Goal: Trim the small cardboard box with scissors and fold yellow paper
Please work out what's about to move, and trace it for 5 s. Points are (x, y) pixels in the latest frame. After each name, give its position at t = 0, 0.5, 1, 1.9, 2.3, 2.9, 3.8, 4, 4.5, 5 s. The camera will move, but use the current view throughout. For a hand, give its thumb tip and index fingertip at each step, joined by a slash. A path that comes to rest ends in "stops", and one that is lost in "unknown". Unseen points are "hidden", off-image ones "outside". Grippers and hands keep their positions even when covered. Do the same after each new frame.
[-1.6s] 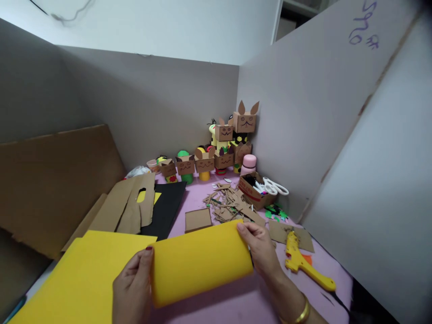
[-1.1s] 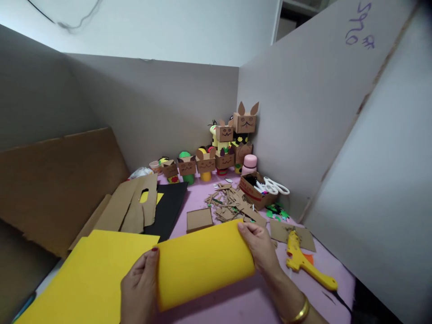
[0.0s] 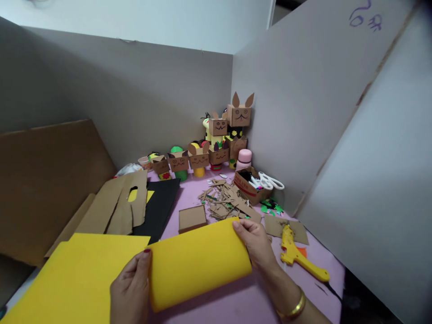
yellow paper sheet: (200, 263) (199, 262) (199, 262) (201, 275) outside outside outside outside outside outside
left hand: (152, 251)/(156, 259) (152, 250)/(157, 257) (152, 250)/(156, 259) (151, 259)/(150, 273) (156, 309)/outside (156, 312)/outside (182, 322)/(198, 309) (186, 323)/(198, 314) outside/(199, 307) outside/(208, 308)
right hand: (234, 222)/(228, 228) (235, 221)/(228, 227) (235, 221)/(229, 229) (234, 225)/(234, 237) (238, 269)/(250, 287) (239, 276)/(245, 291) (240, 276)/(246, 288) (240, 276)/(246, 288) (242, 274)/(247, 283) outside

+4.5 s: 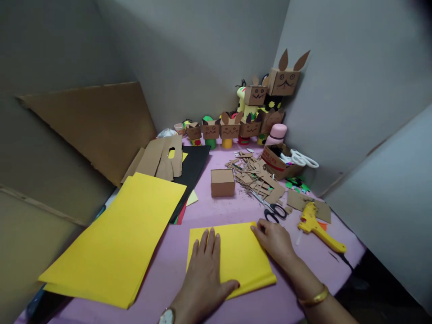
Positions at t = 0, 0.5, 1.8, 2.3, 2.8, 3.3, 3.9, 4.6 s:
yellow paper sheet: (229, 257) (229, 253) (229, 260) (226, 262) (237, 257) (236, 259) (237, 257) (256, 220)
left hand: (233, 285)/(220, 236) (220, 266)/(225, 239) (217, 262)/(216, 239) (200, 276)/(190, 247) (217, 284)/(216, 253) (200, 255)/(200, 234) (204, 245)/(205, 234) (212, 255)/(208, 221)
right hand: (256, 225)/(259, 232) (196, 287)/(204, 240) (224, 255)/(221, 231) (252, 255)/(252, 232) (218, 286)/(214, 254) (266, 245)/(267, 226) (264, 234)/(265, 216) (266, 219)/(261, 216)

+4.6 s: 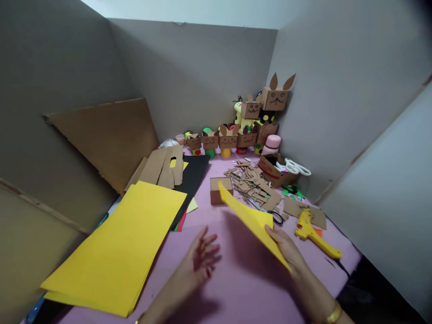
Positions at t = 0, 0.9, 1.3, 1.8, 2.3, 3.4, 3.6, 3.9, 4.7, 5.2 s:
yellow paper sheet: (254, 225) (199, 237) (222, 255) (226, 257) (225, 257) (224, 255) (223, 255) (224, 255) (227, 275) (224, 259)
left hand: (212, 257)/(208, 226) (190, 244)/(190, 234) (190, 271)/(192, 277) (211, 265)/(215, 245) (207, 256)/(198, 236) (207, 310)/(226, 268) (206, 308)/(228, 269) (206, 306)/(227, 272) (192, 321)/(214, 299) (191, 283)/(196, 279)
right hand: (263, 224)/(259, 222) (236, 240)/(224, 236) (251, 259)/(241, 260) (233, 264)/(226, 241) (243, 250)/(243, 228) (269, 295)/(239, 267) (268, 290)/(243, 266) (259, 287)/(245, 272) (266, 290)/(248, 278) (257, 257)/(253, 262)

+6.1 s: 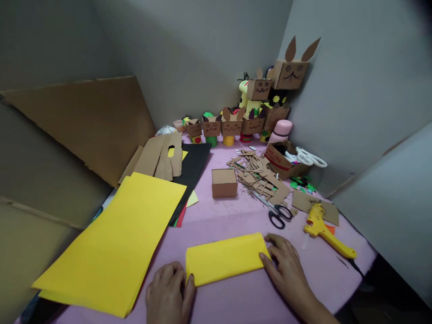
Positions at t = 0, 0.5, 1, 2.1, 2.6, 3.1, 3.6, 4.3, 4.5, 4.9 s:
yellow paper sheet: (226, 258) (226, 259) (228, 261) (232, 263) (233, 264) (233, 263) (233, 263) (230, 276) (230, 278) (229, 266)
left hand: (190, 277)/(186, 276) (189, 277)/(186, 275) (188, 279)/(187, 280) (190, 283)/(192, 286) (189, 284)/(194, 288) (192, 276)/(191, 269) (188, 270)/(191, 285) outside/(215, 307) outside/(215, 311) (194, 320)/(210, 296)
right hand: (264, 254)/(264, 258) (263, 254)/(266, 260) (262, 256)/(267, 263) (266, 260)/(269, 266) (265, 262)/(271, 268) (267, 261)/(270, 266) (266, 261)/(268, 265) (272, 295)/(265, 290) (282, 291)/(269, 293) (285, 284)/(266, 279)

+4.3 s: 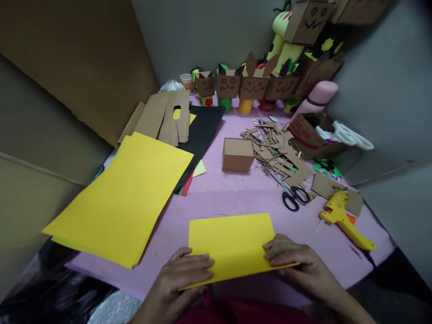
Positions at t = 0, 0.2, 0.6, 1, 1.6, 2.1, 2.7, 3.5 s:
yellow paper sheet: (234, 248) (234, 252) (232, 238) (234, 232) (233, 235) (234, 237) stops
stack of yellow paper sheets: (126, 195) (126, 195) (126, 195) (126, 195) (126, 195) (126, 195) (141, 183) (141, 186)
black smartphone: (55, 255) (55, 255) (55, 255) (55, 255) (55, 255) (55, 255) (55, 255) (69, 244)
left hand: (206, 290)/(217, 275) (201, 290)/(217, 281) (195, 280)/(212, 263) (219, 308)/(230, 274) (214, 297)/(222, 280) (218, 263)/(212, 227) (126, 237)/(106, 221) (89, 258)/(64, 254)
right hand: (276, 272)/(269, 267) (291, 274)/(276, 272) (289, 262)/(270, 255) (250, 312)/(237, 271) (265, 285)/(257, 247) (240, 269)/(237, 234) (244, 266)/(239, 240) (246, 266)/(239, 239)

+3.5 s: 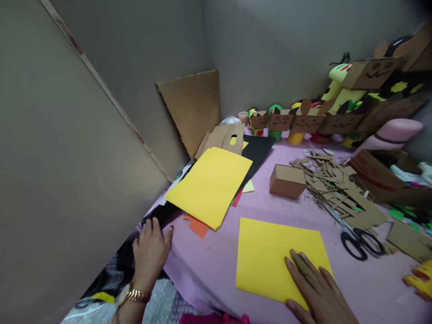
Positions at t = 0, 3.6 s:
black smartphone: (161, 214) (175, 199)
left hand: (169, 228)/(156, 220) (270, 291)/(268, 249)

